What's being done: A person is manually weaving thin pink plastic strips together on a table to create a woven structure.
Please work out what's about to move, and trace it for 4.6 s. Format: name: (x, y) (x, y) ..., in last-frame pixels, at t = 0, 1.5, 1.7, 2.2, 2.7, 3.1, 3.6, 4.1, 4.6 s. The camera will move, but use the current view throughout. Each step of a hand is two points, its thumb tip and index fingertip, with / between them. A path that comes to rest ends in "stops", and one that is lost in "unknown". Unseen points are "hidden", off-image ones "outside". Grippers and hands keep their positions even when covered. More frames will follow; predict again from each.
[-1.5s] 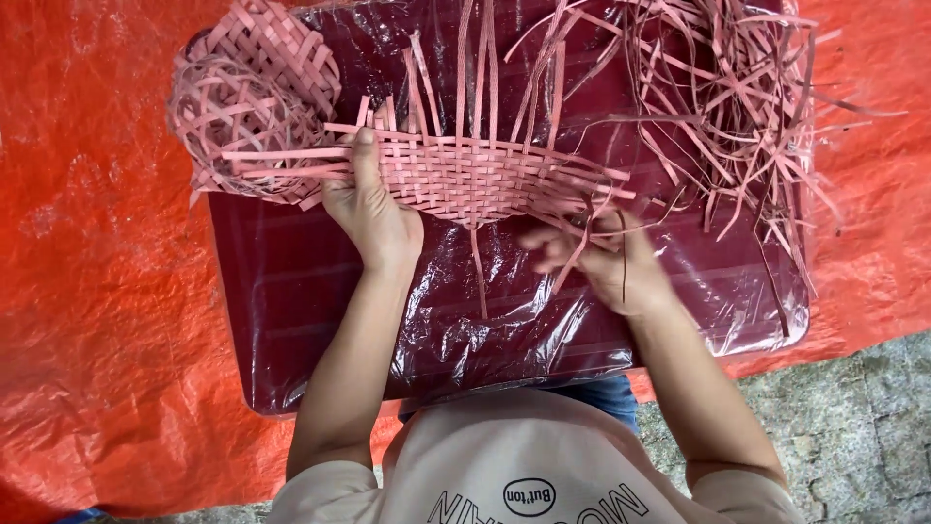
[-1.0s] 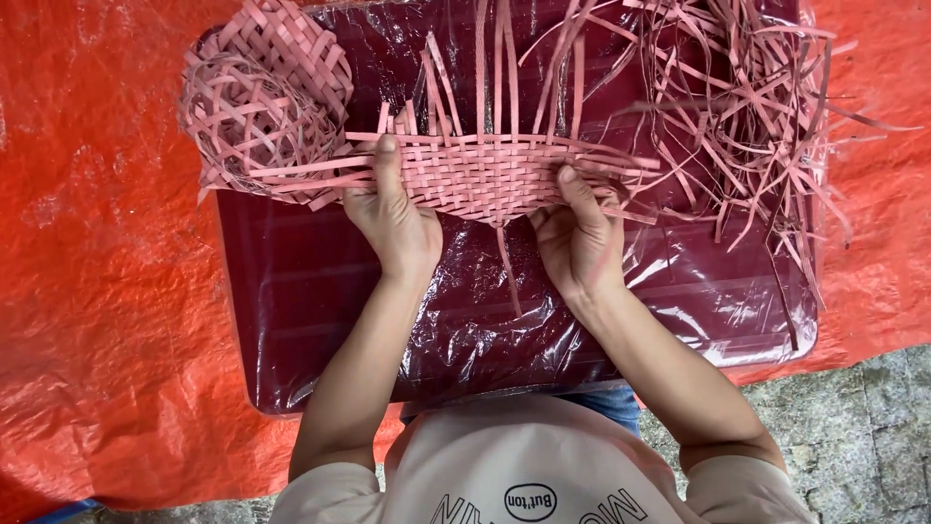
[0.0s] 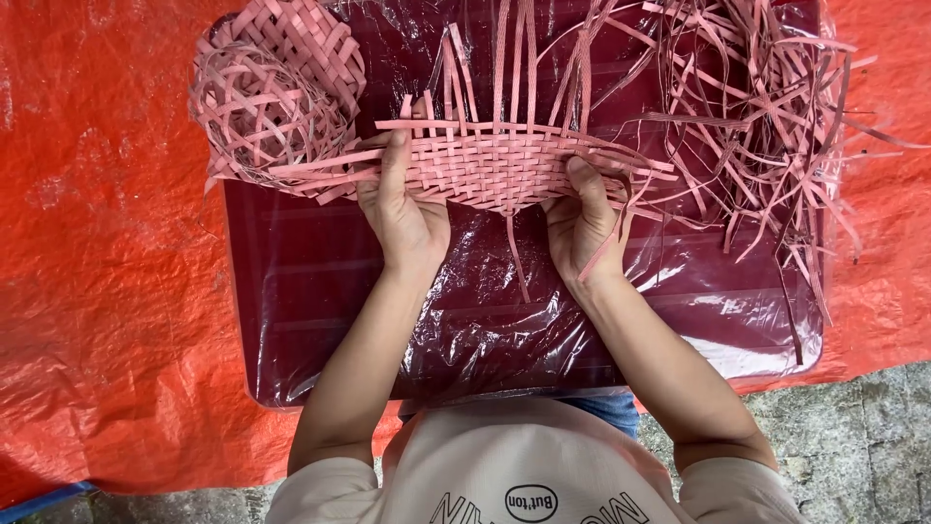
flat pink woven strip panel: (495, 164) (529, 140) (525, 150) (498, 166) (475, 150) (473, 154) (472, 160) (491, 166) (493, 167)
left hand: (403, 146)/(386, 146) (426, 139)/(372, 89) (481, 176)/(459, 133) (501, 183)/(493, 168) (468, 158)/(468, 160) (465, 155)/(469, 164) (472, 164)/(469, 160) (521, 193)/(512, 179) (530, 197)/(522, 175)
right hand: (571, 167)/(574, 152) (615, 153)/(626, 138) (602, 154)/(614, 137) (577, 165)/(585, 150) (505, 200)/(512, 185) (500, 210)/(517, 184) (493, 219)/(516, 197) (552, 154)/(557, 170) (573, 156)/(575, 172)

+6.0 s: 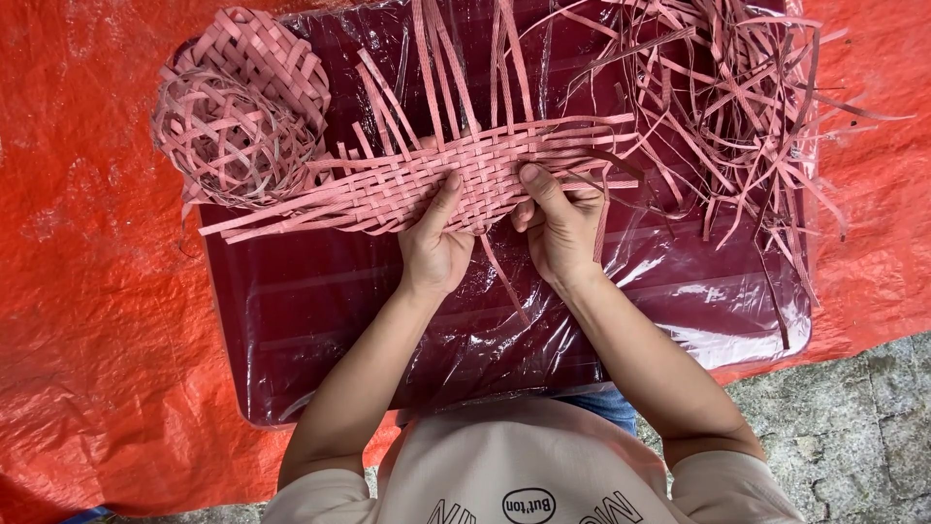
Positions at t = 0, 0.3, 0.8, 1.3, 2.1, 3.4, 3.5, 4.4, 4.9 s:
flat pink woven strip panel: (451, 178) (463, 162) (510, 128) (487, 150) (481, 147) (454, 133) (460, 134) (454, 142) (440, 145)
left hand: (451, 193)/(451, 175) (456, 184)/(447, 187) (441, 241)/(449, 248) (536, 131)/(528, 86) (528, 183)/(528, 152) (530, 148)/(532, 164) (532, 156)/(533, 161) (537, 161)/(526, 155) (518, 145)/(521, 160)
right hand: (524, 165)/(537, 182) (539, 149)/(549, 175) (594, 124)/(602, 156) (569, 151)/(568, 158) (577, 154)/(568, 164) (562, 158)/(565, 151) (560, 160)/(564, 158) (544, 149)/(552, 156) (533, 159)/(540, 156)

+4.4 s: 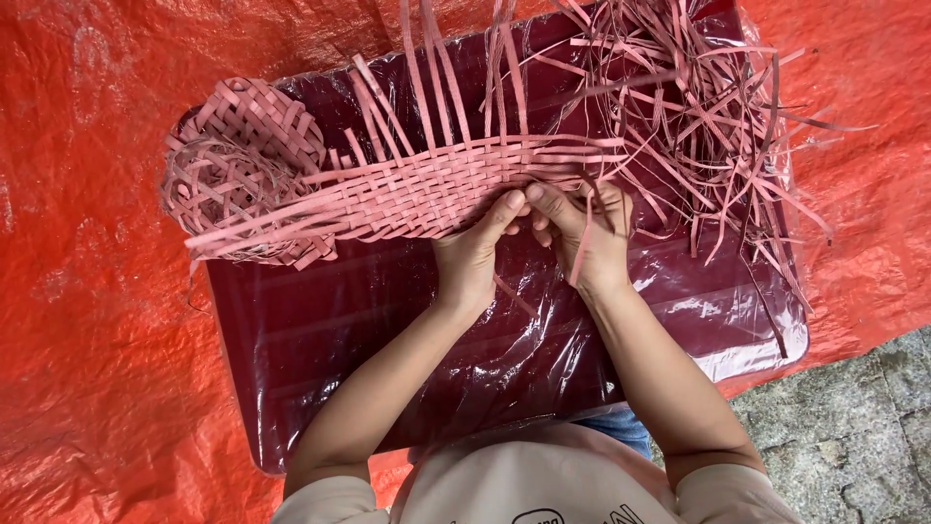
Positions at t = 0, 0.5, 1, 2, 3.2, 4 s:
flat pink woven strip panel: (444, 188) (431, 192) (430, 189) (421, 185) stops
left hand: (523, 199)/(512, 194) (503, 188)/(507, 200) (499, 185)/(498, 196) (497, 185)/(486, 183) (489, 183)/(486, 195) (506, 189)/(487, 182)
right hand: (529, 188)/(537, 193) (519, 197)/(526, 194) (526, 193)/(528, 192) (542, 192)/(539, 178) (521, 213)/(518, 219) (518, 195)/(534, 197)

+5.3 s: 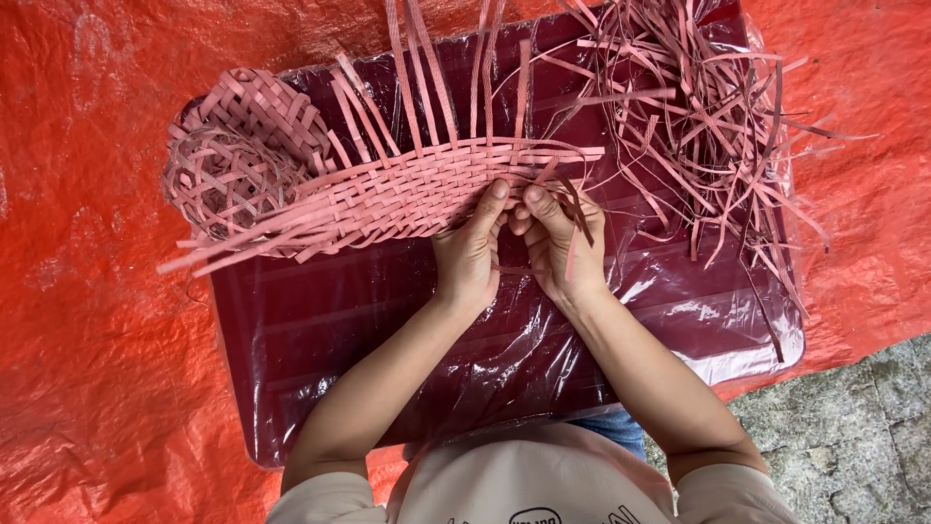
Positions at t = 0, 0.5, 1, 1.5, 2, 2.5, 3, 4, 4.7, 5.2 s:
right hand: (525, 185)/(538, 191) (530, 182)/(546, 192) (523, 192)/(535, 191) (521, 193)/(528, 188) (518, 203)/(533, 194) (519, 201)/(526, 192) (517, 203)/(522, 194) (516, 200)/(533, 191) (511, 201)/(518, 191) (529, 198)/(530, 191)

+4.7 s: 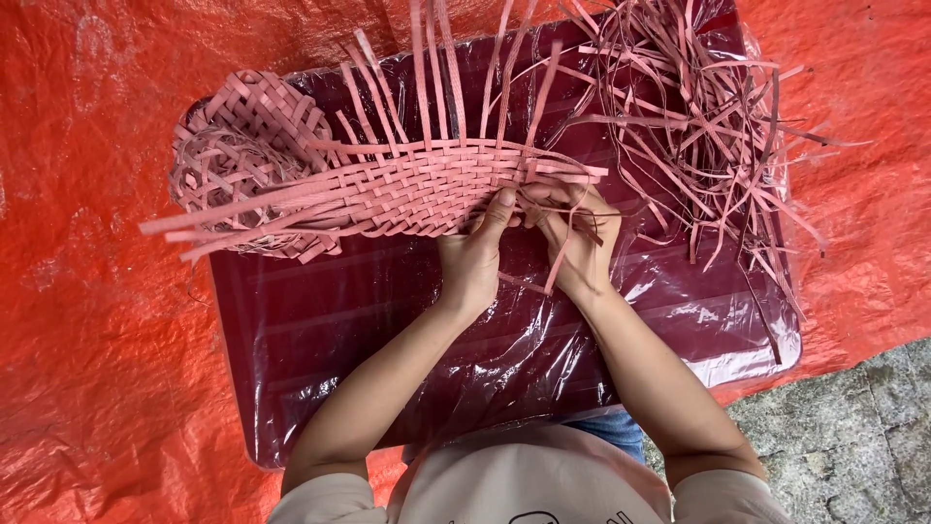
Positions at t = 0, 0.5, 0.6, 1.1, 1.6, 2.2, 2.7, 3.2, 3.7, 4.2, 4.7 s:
flat pink woven strip panel: (432, 188) (430, 185) (428, 186) (430, 185) (426, 184) (419, 183) (435, 186) (435, 184) (405, 185) (398, 190) (381, 179)
left hand: (517, 203)/(503, 188) (520, 202)/(506, 191) (519, 198)/(506, 190) (511, 193)/(508, 189) (503, 196)/(505, 191) (501, 196)/(493, 187) (516, 199)/(517, 196) (517, 198)/(525, 197) (494, 189)/(497, 189) (488, 203)/(491, 187) (469, 185)/(475, 175)
right hand: (515, 203)/(522, 193) (534, 200)/(534, 193) (538, 198)/(538, 191) (542, 190)/(557, 188) (547, 185)/(559, 183) (532, 203)/(554, 187) (534, 190)/(553, 181) (542, 189)/(543, 183) (596, 210)/(618, 138) (487, 190)/(513, 170) (529, 147)/(522, 135)

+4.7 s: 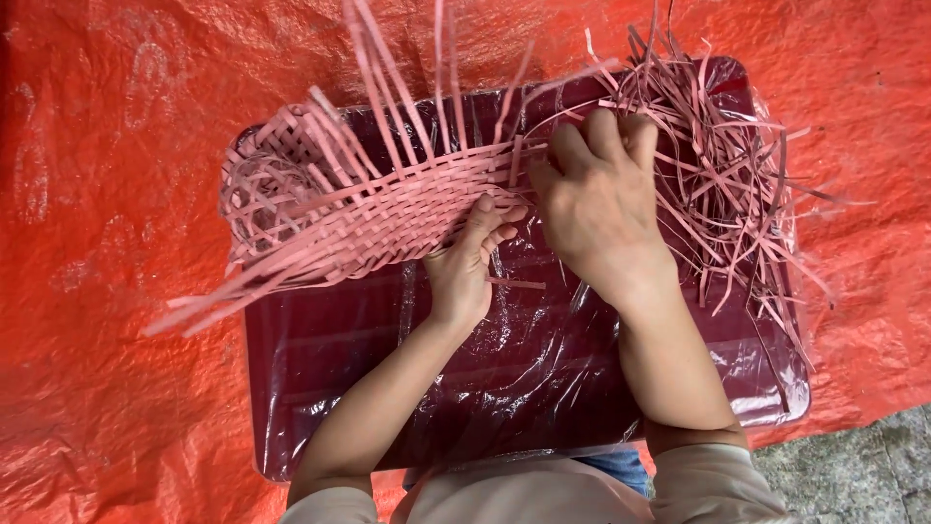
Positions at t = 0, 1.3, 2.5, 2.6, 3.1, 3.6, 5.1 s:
right hand: (553, 188)/(547, 177) (532, 188)/(531, 178) (541, 190)/(528, 171) (542, 190)/(529, 174) (534, 195)/(530, 181) (534, 195)/(526, 182) (532, 193)/(525, 173)

